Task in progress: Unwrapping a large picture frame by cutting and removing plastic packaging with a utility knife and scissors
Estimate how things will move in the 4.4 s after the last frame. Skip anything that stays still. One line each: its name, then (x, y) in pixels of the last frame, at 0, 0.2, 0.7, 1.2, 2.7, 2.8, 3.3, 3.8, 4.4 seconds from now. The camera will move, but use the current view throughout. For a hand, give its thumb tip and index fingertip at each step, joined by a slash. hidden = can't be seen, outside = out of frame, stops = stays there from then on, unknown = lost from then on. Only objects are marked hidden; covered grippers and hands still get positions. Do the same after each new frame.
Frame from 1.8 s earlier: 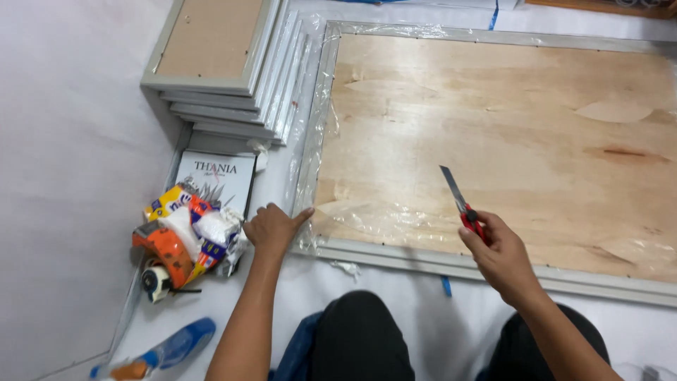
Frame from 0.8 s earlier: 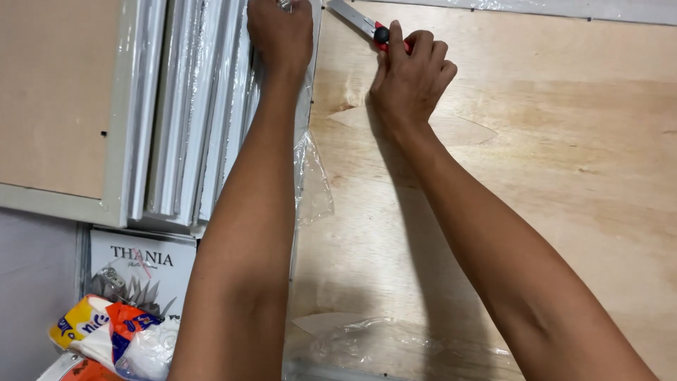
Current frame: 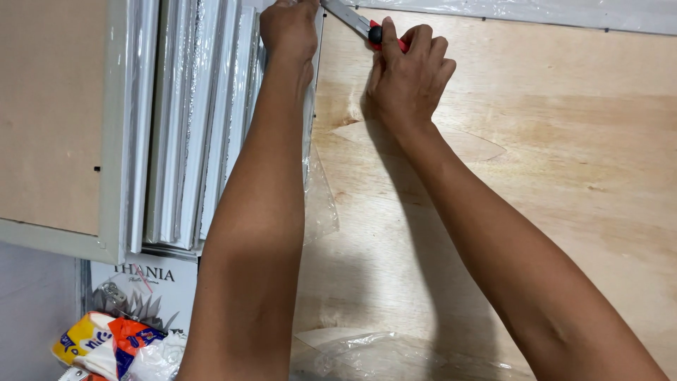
red utility knife: (371, 32) (365, 45) (361, 50) (349, 79) (348, 152) (352, 154) (351, 151) (344, 171) (352, 194)
clear plastic wrap: (315, 159) (316, 162) (313, 163) (315, 170) (311, 174) (310, 185) (311, 191) (310, 184) (302, 182)
left hand: (312, 5)/(314, 6) (310, 3)/(311, 12) outside (320, 11)/(310, 12) (311, 89)/(307, 92) (317, 99)/(293, 84) (320, 159)/(298, 150) (314, 150)/(306, 155) (315, 134)/(294, 143)
right hand: (381, 48)/(387, 17) (375, 57)/(376, 31) (374, 67)/(373, 40) (361, 94)/(356, 68) (359, 165)/(354, 144) (363, 167)/(358, 144) (360, 167)/(358, 142) (349, 188)/(350, 162) (362, 210)/(357, 186)

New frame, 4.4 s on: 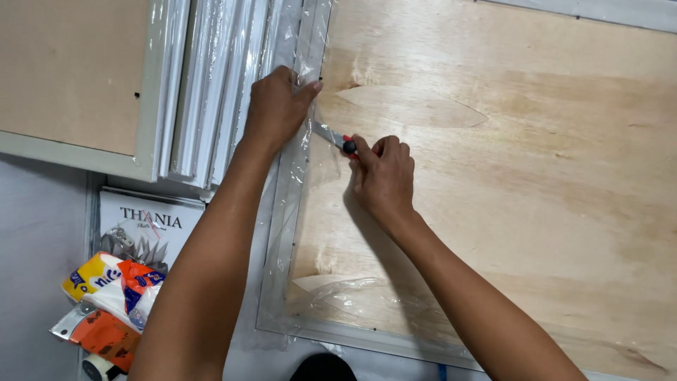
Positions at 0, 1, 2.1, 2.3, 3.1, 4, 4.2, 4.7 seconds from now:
red utility knife: (348, 145) (331, 137) (337, 194) (338, 178) (330, 201) (344, 201) (338, 193) (325, 206)
clear plastic wrap: (303, 132) (304, 120) (298, 112) (280, 116) (297, 133) (293, 139) stops
left hand: (317, 85)/(297, 95) (294, 125)/(301, 122) (308, 118)/(293, 82) (277, 120)/(242, 111) (287, 152)/(286, 158) (286, 158)/(284, 153) (284, 154)/(281, 148) (288, 156)/(287, 149)
right hand: (356, 161)/(353, 137) (336, 151)/(337, 127) (346, 209)/(343, 185) (343, 194)/(346, 171) (335, 219)/(339, 195) (346, 220)/(354, 196) (342, 209)/(345, 187) (331, 223)/(334, 201)

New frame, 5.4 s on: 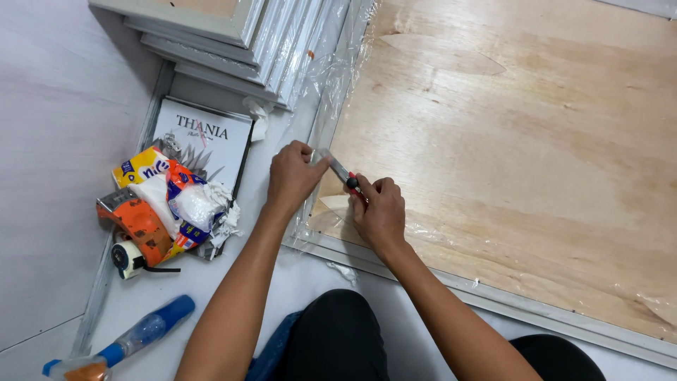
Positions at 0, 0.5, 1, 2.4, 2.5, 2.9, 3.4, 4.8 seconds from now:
red utility knife: (351, 182) (343, 182) (341, 200) (336, 246) (345, 252) (514, 240) (588, 260) outside
large plywood-backed picture frame: (534, 132) (534, 132) (534, 132) (534, 132) (534, 132) (534, 132) (534, 132) (553, 126)
clear plastic wrap: (320, 138) (315, 149) (319, 151) (299, 198) (300, 196) (335, 240) (540, 275) (550, 280)
left hand: (331, 161)/(309, 157) (315, 168)/(313, 164) (319, 166)/(318, 166) (298, 212)/(298, 214) (299, 207)/(296, 208) (328, 244)/(321, 246) (528, 284)/(515, 286) (294, 174)/(269, 189)
right hand: (355, 197)/(359, 177) (347, 195)/(349, 176) (348, 213)/(348, 194) (349, 254)/(338, 239) (357, 260)/(347, 244) (510, 258)/(519, 231) (582, 276)/(585, 269) outside

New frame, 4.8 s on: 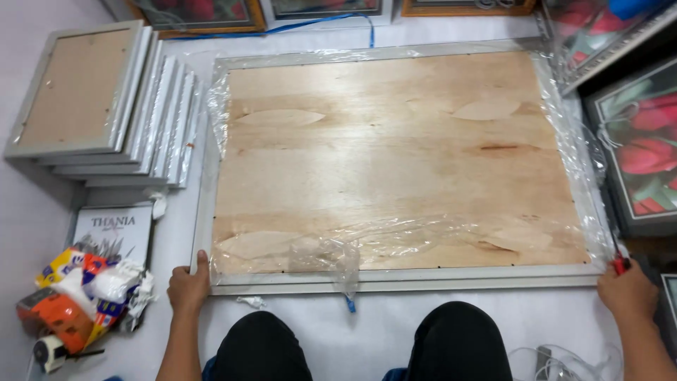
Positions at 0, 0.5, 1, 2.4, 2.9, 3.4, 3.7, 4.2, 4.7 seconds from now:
red utility knife: (619, 261) (636, 283) (628, 331) (623, 260) (634, 255) (622, 255) (615, 254) (568, 240) (593, 234)
large plywood-backed picture frame: (389, 159) (406, 172) (392, 175) (671, 131) stops
clear plastic wrap: (344, 246) (344, 246) (344, 246) outside (663, 182) outside outside (676, 188) (670, 193)
left hand: (202, 254)/(189, 274) (214, 249)/(193, 274) (247, 251)/(208, 238) (653, 248)/(658, 253) (641, 256)/(641, 258) (654, 253)/(653, 256) (658, 255)/(651, 257) (661, 269)/(653, 275) (661, 277)/(653, 285)
right hand: (611, 271)/(622, 267) (629, 285)/(625, 285) (617, 321)/(623, 331) (629, 254)/(614, 261) (633, 245)/(625, 251) (598, 249)/(581, 239) (604, 249)/(602, 248) (601, 249)/(580, 248) (604, 233)/(593, 240)

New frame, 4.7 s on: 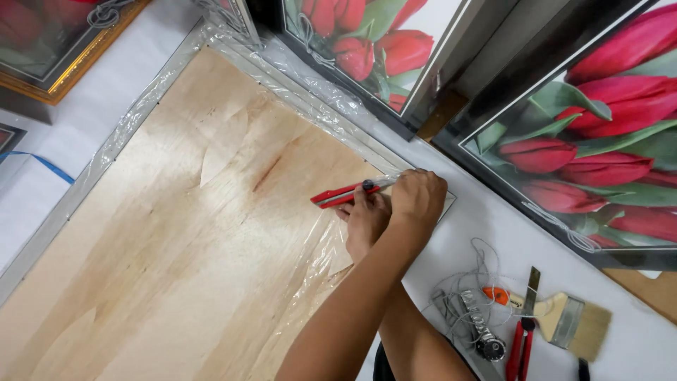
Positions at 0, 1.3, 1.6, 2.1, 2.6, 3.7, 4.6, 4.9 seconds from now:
red utility knife: (358, 189) (340, 213) (344, 215) (352, 192) hidden (328, 184) (319, 185) (299, 183)
clear plastic wrap: (354, 138) (310, 112) (310, 112) (340, 124) (334, 123) (319, 114) (312, 105) (319, 114)
left hand: (424, 184)/(425, 195) (336, 151)/(338, 79) (344, 166)/(379, 133) (368, 161)/(364, 161) (371, 155)/(364, 151) (351, 148)/(345, 143) (351, 150)/(351, 144) (356, 152)/(355, 155)
right hand: (361, 184)/(364, 189) (333, 218)/(327, 217) (338, 215)/(337, 218) (346, 193)/(345, 197) (324, 210)/(317, 205) (322, 183)/(325, 187) (299, 193)/(300, 188) (318, 177)/(314, 170)

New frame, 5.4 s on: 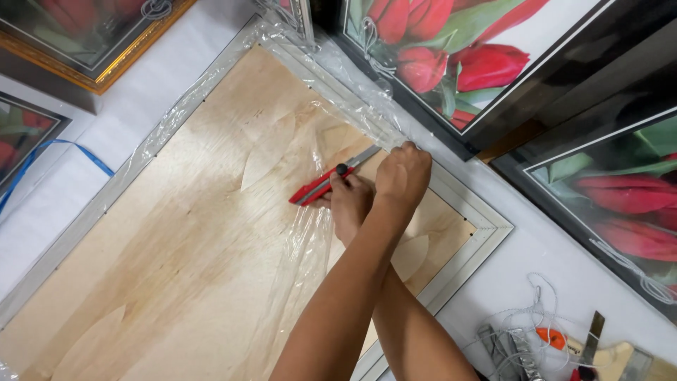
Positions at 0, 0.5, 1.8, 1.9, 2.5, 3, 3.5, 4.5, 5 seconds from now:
red utility knife: (336, 174) (330, 186) (367, 193) (365, 189) (342, 189) (356, 174) (338, 180) (327, 218) (323, 315)
clear plastic wrap: (376, 125) (371, 122) (343, 113) (345, 111) (342, 111) (340, 107) (334, 102) (375, 92) (284, 332)
left hand: (412, 163)/(411, 166) (410, 158)/(412, 157) (371, 140)/(375, 144) (371, 141)/(375, 145) (381, 151)/(376, 142) (376, 147)/(375, 141) (384, 134)/(380, 124) (374, 119)/(368, 69) outside
right hand: (336, 172)/(341, 172) (323, 189)/(327, 190) (364, 192)/(360, 196) (360, 186)/(355, 193) (332, 188)/(331, 201) (347, 174)/(343, 183) (323, 175)/(320, 182) (324, 226)/(315, 235) (318, 326)/(315, 327)

